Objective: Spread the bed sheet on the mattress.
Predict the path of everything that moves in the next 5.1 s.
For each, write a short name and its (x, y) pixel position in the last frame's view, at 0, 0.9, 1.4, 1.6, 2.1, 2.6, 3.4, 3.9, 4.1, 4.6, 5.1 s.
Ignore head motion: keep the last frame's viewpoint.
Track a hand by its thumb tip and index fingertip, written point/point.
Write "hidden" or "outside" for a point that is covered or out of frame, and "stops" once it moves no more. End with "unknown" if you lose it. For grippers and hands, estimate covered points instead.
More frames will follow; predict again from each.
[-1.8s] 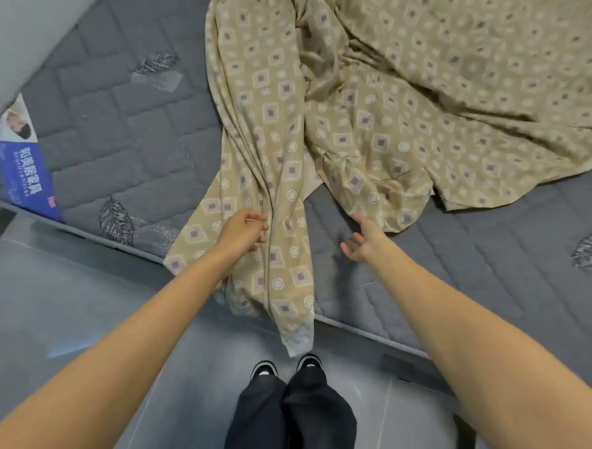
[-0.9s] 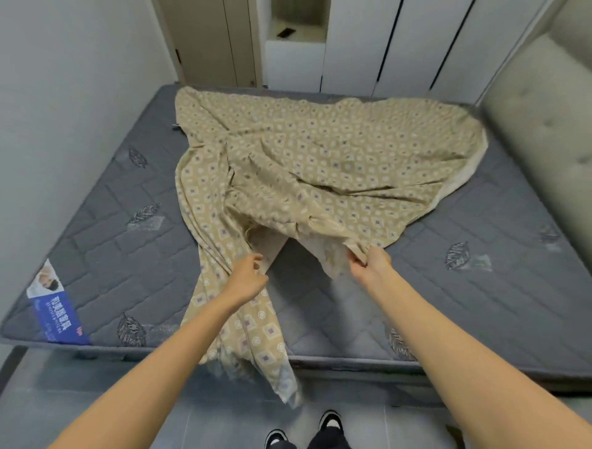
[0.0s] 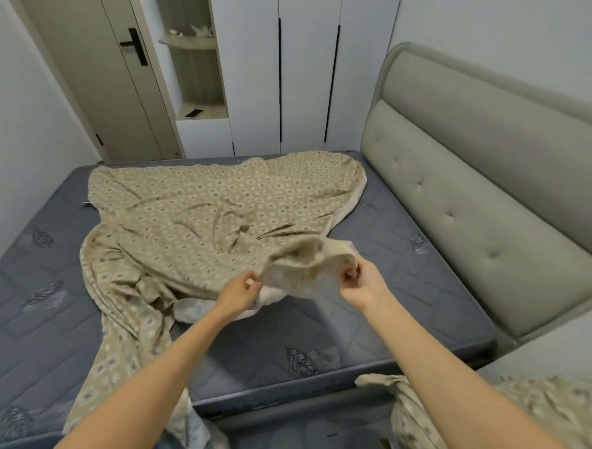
beige diamond-patterned bed sheet: (208, 227) (246, 220) (237, 217) (235, 220) (298, 212) (403, 211) (263, 241) stops
left hand: (258, 281)/(258, 285) (326, 253)/(324, 262) (288, 271)/(279, 268) (306, 279)/(305, 281) (420, 266)/(417, 273) (553, 261)/(560, 262) (430, 233)/(425, 237) (196, 324)/(201, 313) (69, 388)/(83, 369) outside outside
right hand: (347, 252)/(342, 250) (432, 261)/(428, 250) (393, 296)/(390, 296) (405, 274)/(392, 274) (484, 239)/(476, 237) outside/(585, 222) (483, 230)/(474, 223) (302, 292)/(288, 287) (218, 333)/(202, 328) (44, 347)/(46, 348) (14, 328)/(24, 330)

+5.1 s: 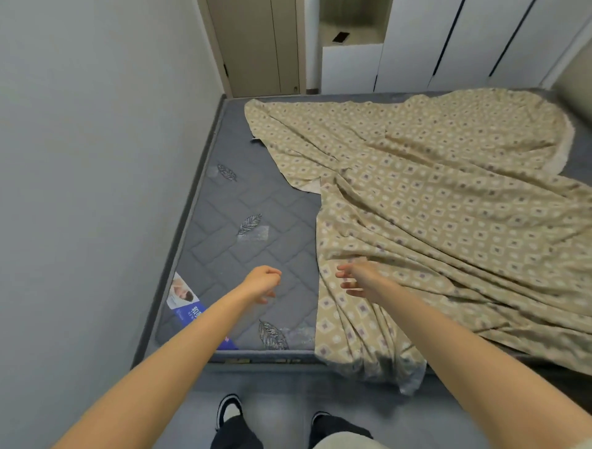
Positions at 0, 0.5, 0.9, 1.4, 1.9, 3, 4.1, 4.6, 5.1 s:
beige diamond-patterned bed sheet: (439, 199) (439, 199) (439, 199) (384, 239) (381, 208) (260, 194) (209, 202) (209, 209) (246, 215)
left hand: (276, 281)/(284, 274) (268, 255)/(276, 254) (290, 266)/(300, 265) (280, 291)/(292, 288) (280, 268)/(304, 258) (189, 234)/(203, 240) (159, 235)/(157, 235) (151, 237)/(156, 241) (145, 244)/(164, 248)
right hand: (340, 269)/(337, 270) (308, 308)/(305, 302) (311, 320)/(309, 320) (313, 334)/(322, 331) (316, 310)/(310, 309) (204, 338)/(199, 337) (118, 320)/(163, 319) (152, 364)/(137, 366) (130, 356)/(172, 348)

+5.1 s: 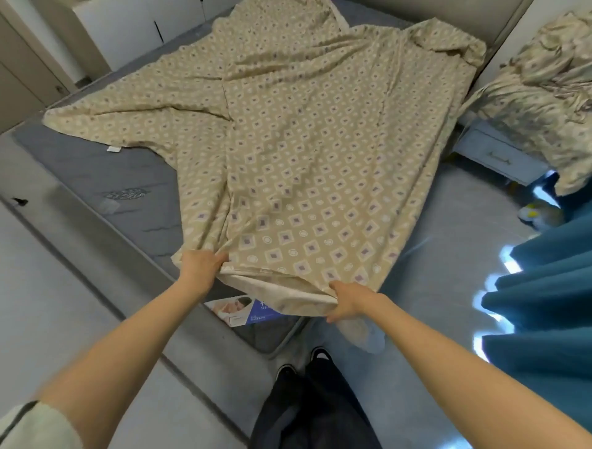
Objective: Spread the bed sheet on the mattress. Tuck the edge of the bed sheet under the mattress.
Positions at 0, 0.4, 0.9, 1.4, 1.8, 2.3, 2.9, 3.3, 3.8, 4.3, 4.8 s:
beige diamond-patterned bed sheet: (301, 125) (288, 144) (251, 191) (234, 213) (235, 181) (298, 126) stops
left hand: (208, 261)/(224, 249) (180, 285)/(189, 274) (146, 315)/(151, 297) (152, 326)/(141, 310) (154, 316)/(159, 308) (159, 241)/(173, 228) (99, 131)/(111, 115) (49, 76)/(56, 62) outside/(7, 23) outside outside
right hand: (326, 319)/(332, 289) (296, 335)/(292, 308) (238, 370)/(235, 339) (224, 382)/(229, 371) (239, 349)/(239, 344) (252, 268)/(251, 262) (207, 134)/(194, 126) (139, 88)/(132, 82) (69, 51)/(72, 50) (35, 37)/(39, 37) (3, 13)/(12, 16)

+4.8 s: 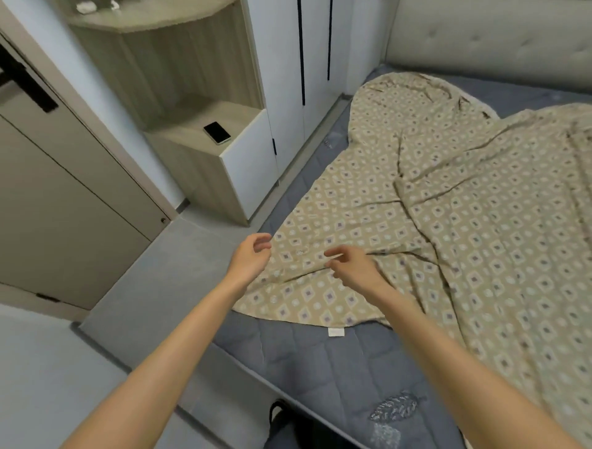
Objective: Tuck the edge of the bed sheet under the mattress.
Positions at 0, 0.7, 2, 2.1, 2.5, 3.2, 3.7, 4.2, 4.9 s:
beige diamond-patterned bed sheet: (486, 222) (486, 222) (486, 222) (486, 222) (339, 226) (331, 212) (278, 170) (222, 156) (159, 163)
left hand: (265, 248)/(269, 233) (238, 208)/(248, 200) (250, 238)/(265, 244) (250, 242)/(265, 250) (249, 256)/(264, 263) (249, 236)/(257, 240) (188, 230)/(217, 226) (162, 201)/(166, 205) (118, 202)/(120, 204)
right hand: (329, 260)/(325, 253) (291, 244)/(289, 240) (241, 308)/(248, 309) (234, 310)/(240, 314) (247, 307)/(253, 309) (237, 307)/(248, 315) (194, 286)/(203, 290) (131, 283)/(140, 284) (64, 304)/(58, 301)

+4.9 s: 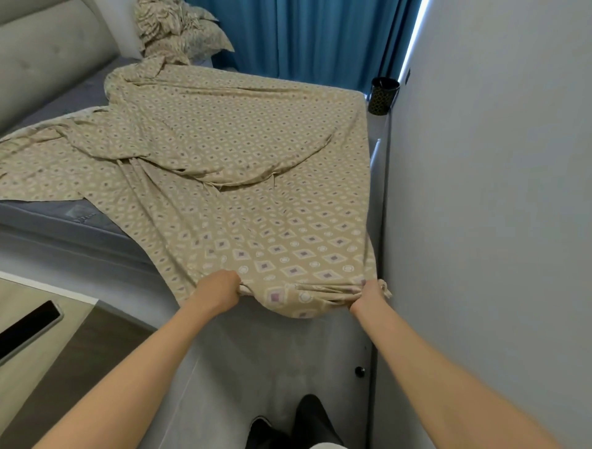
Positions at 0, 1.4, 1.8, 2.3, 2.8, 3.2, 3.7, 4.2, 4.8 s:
beige diamond-patterned bed sheet: (222, 162) (220, 165) (225, 168) (231, 169) (240, 175) (255, 188) (262, 218) (219, 159) (219, 159)
left hand: (231, 290)/(232, 294) (244, 287)/(253, 278) (241, 293)/(237, 290) (246, 308)/(252, 303) (259, 313)/(269, 295) (269, 331)/(277, 313) (271, 351)/(272, 345) (278, 334)/(280, 329) (244, 229)/(246, 223)
right hand: (357, 282)/(358, 286) (332, 284)/(328, 289) (352, 289)/(344, 292) (383, 277)/(365, 291) (365, 325)/(373, 327) (365, 341)/(372, 342) (360, 343)/(375, 351) (360, 330)/(357, 329) (322, 241)/(316, 238)

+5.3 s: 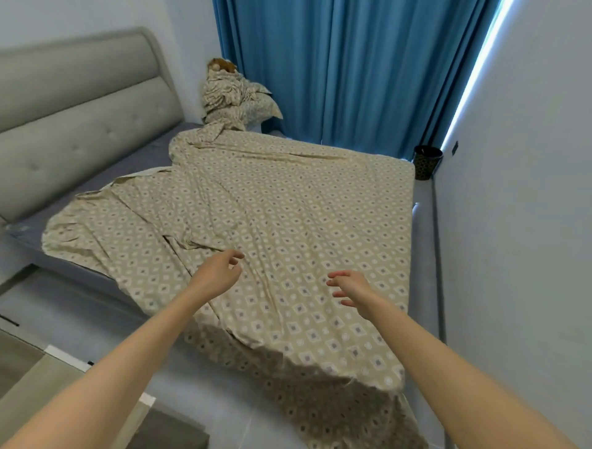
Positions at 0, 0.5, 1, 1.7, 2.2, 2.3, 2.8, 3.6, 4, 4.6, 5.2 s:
beige diamond-patterned bed sheet: (264, 222) (264, 222) (264, 222) (264, 222) (264, 222) (264, 222) (264, 222) (264, 222) (264, 222) (264, 222) (146, 185)
left hand: (239, 260)/(243, 251) (177, 207)/(184, 201) (142, 168)/(147, 166) (89, 120)/(98, 117) (72, 112)/(79, 107) (71, 117)/(78, 113) (62, 133)/(70, 132) (66, 157)/(79, 158) (66, 178)/(80, 179) (72, 212)/(88, 211) (80, 202)/(84, 207)
right hand: (334, 280)/(328, 276) (253, 228)/(249, 226) (204, 178)/(202, 180) (124, 120)/(120, 118) (109, 115)/(106, 110) (107, 118)/(106, 114) (95, 132)/(96, 130) (87, 162)/(88, 161) (77, 187)/(82, 189) (82, 219)/(95, 217) (84, 222)/(95, 220)

